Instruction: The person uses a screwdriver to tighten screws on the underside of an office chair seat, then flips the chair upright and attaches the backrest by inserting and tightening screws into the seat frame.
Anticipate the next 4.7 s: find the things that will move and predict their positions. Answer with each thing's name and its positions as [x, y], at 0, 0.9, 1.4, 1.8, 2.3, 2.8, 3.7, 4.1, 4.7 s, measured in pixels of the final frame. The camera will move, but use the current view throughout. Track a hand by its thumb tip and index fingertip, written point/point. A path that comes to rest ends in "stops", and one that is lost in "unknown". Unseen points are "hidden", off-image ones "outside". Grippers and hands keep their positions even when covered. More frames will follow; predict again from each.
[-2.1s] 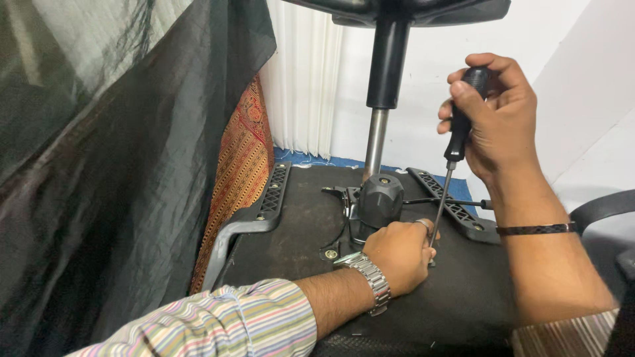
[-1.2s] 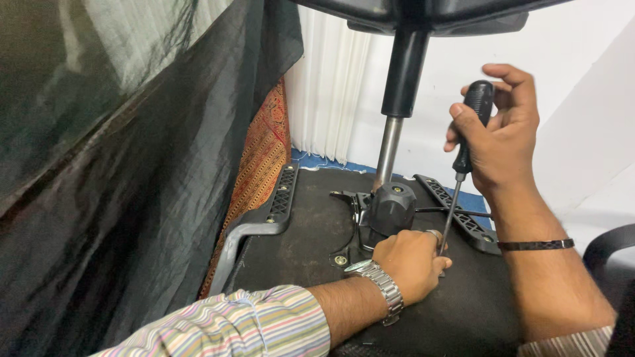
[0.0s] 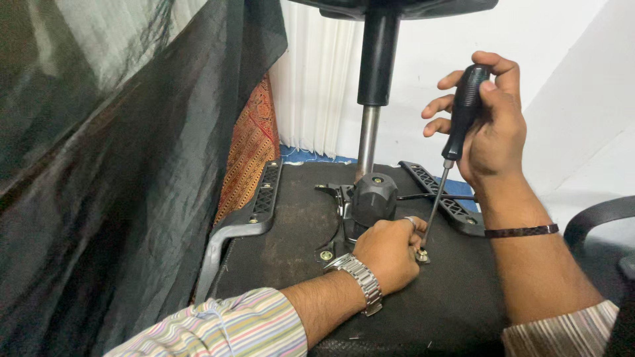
large black-handled screwdriver: [450, 157] [443, 167] [449, 162] [442, 160] [446, 160] [456, 163] [467, 164] [477, 164] [461, 161]
left hand: [411, 249]/[424, 232] [422, 268]/[426, 245] [421, 267]/[425, 232] [427, 264]/[423, 240] [439, 230]/[433, 184] [432, 227]/[436, 202] [440, 228]/[450, 209] [446, 230]/[455, 218] [443, 229]/[448, 214]
right hand: [485, 85]/[478, 60] [455, 105]/[483, 61] [456, 88]/[481, 62] [455, 87]/[466, 58] [465, 74]/[474, 64] [481, 81]/[488, 62] [499, 89]/[503, 62] [517, 86]/[521, 68] [491, 86]/[505, 64]

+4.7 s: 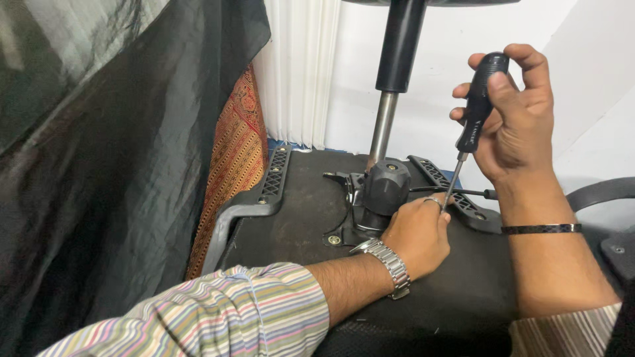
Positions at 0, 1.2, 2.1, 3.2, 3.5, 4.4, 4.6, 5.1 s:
large black-handled screwdriver: [465, 147] [455, 151] [452, 147] [453, 151] [456, 152] [452, 155] [463, 159] [460, 156]
left hand: [445, 215]/[450, 200] [436, 211]/[438, 200] [437, 200]/[443, 196] [444, 210]/[443, 193] [440, 217]/[438, 196] stops
right hand: [497, 70]/[509, 49] [482, 64]/[490, 55] [507, 72]/[487, 62] [486, 75]/[479, 51] [482, 78]/[484, 49] [497, 92]/[483, 63] [507, 81]/[498, 71] [517, 92]/[496, 63]

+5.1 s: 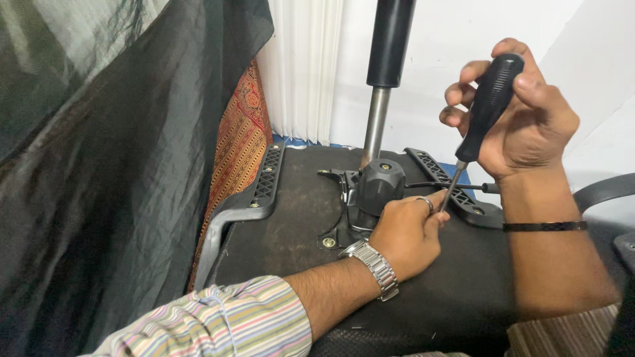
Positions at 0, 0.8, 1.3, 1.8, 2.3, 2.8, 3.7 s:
large black-handled screwdriver: [465, 155] [461, 154] [458, 153] [449, 150] [442, 149] stops
left hand: [443, 214]/[453, 195] [443, 217]/[446, 197] [445, 217]/[445, 203] [434, 215]/[441, 206] [432, 214]/[440, 212] stops
right hand: [524, 88]/[502, 58] [513, 81]/[498, 62] [473, 81]/[490, 48] [463, 47]/[454, 75] [456, 45]/[453, 81] [465, 51]/[451, 73] [455, 35]/[440, 71]

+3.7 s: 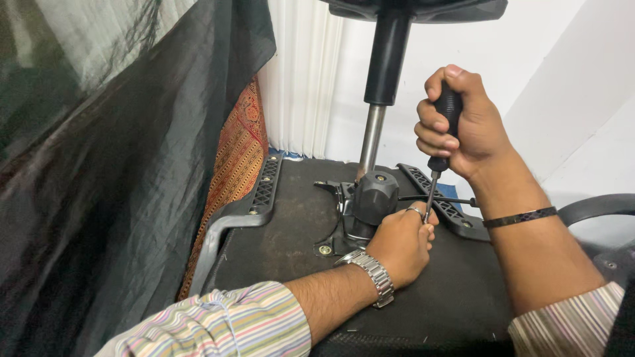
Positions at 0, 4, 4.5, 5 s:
large black-handled screwdriver: [438, 164] outside outside [549, 329]
black office chair seat with armrests and base: [358, 240] [358, 213] [370, 220] [370, 212]
right hand: [449, 63]/[435, 94] [515, 290]/[523, 292] [533, 312]/[546, 336] [518, 263]/[521, 286]

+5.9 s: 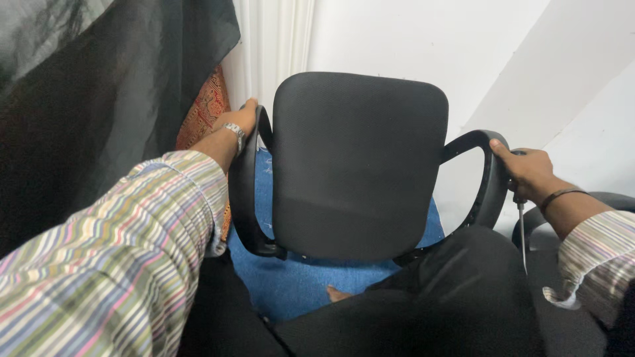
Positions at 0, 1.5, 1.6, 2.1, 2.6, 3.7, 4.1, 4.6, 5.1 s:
large black-handled screwdriver: [519, 196] [511, 107] [513, 100] [494, 100] [452, 167] [510, 290] [511, 297] [507, 297] [505, 298]
black office chair seat with armrests and base: [355, 167] [351, 183] [350, 187] [354, 213] [348, 202] stops
slim black-handled screwdriver: hidden hidden hidden hidden hidden outside [593, 285] [595, 288] [584, 280]
left hand: [252, 97]/[229, 122] [233, 76]/[240, 103] [234, 74]/[239, 102] [258, 64]/[241, 82] [425, 151]/[407, 154] [545, 286]/[521, 305] [548, 293]/[526, 303] [541, 294]/[522, 306] [539, 294]/[519, 303]
right hand: [490, 142]/[501, 170] [485, 111]/[507, 123] [485, 107]/[507, 120] [470, 108]/[490, 114] [439, 95]/[440, 118] [622, 333]/[634, 336] [557, 329]/[568, 328] [562, 334]/[566, 335] [599, 323]/[610, 347]

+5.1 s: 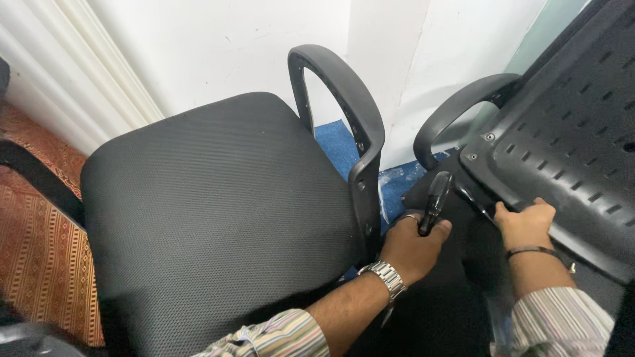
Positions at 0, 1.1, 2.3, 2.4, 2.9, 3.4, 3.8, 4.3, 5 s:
large black-handled screwdriver: [420, 238] [409, 241] outside outside outside outside outside [82, 283] [49, 259]
black office chair seat with armrests and base: [221, 220] [221, 220] [221, 220] [221, 220] [221, 220] [221, 220] [221, 220] [255, 257] [253, 229]
black perforated chair backrest: [590, 139] [588, 123] outside [200, 8] [201, 44] [134, 71] [118, 107] [124, 114] [124, 114]
left hand: [446, 222]/[434, 235] [438, 226]/[424, 245] outside outside outside outside outside [56, 255]/[91, 237] outside/[32, 206]
right hand: [514, 193]/[529, 207] [571, 187]/[564, 179] [247, 145]/[244, 136] [235, 159]/[233, 152] [247, 217]/[250, 234] outside [374, 5]/outside [426, 52]/[397, 40] [338, 88]/[312, 105]

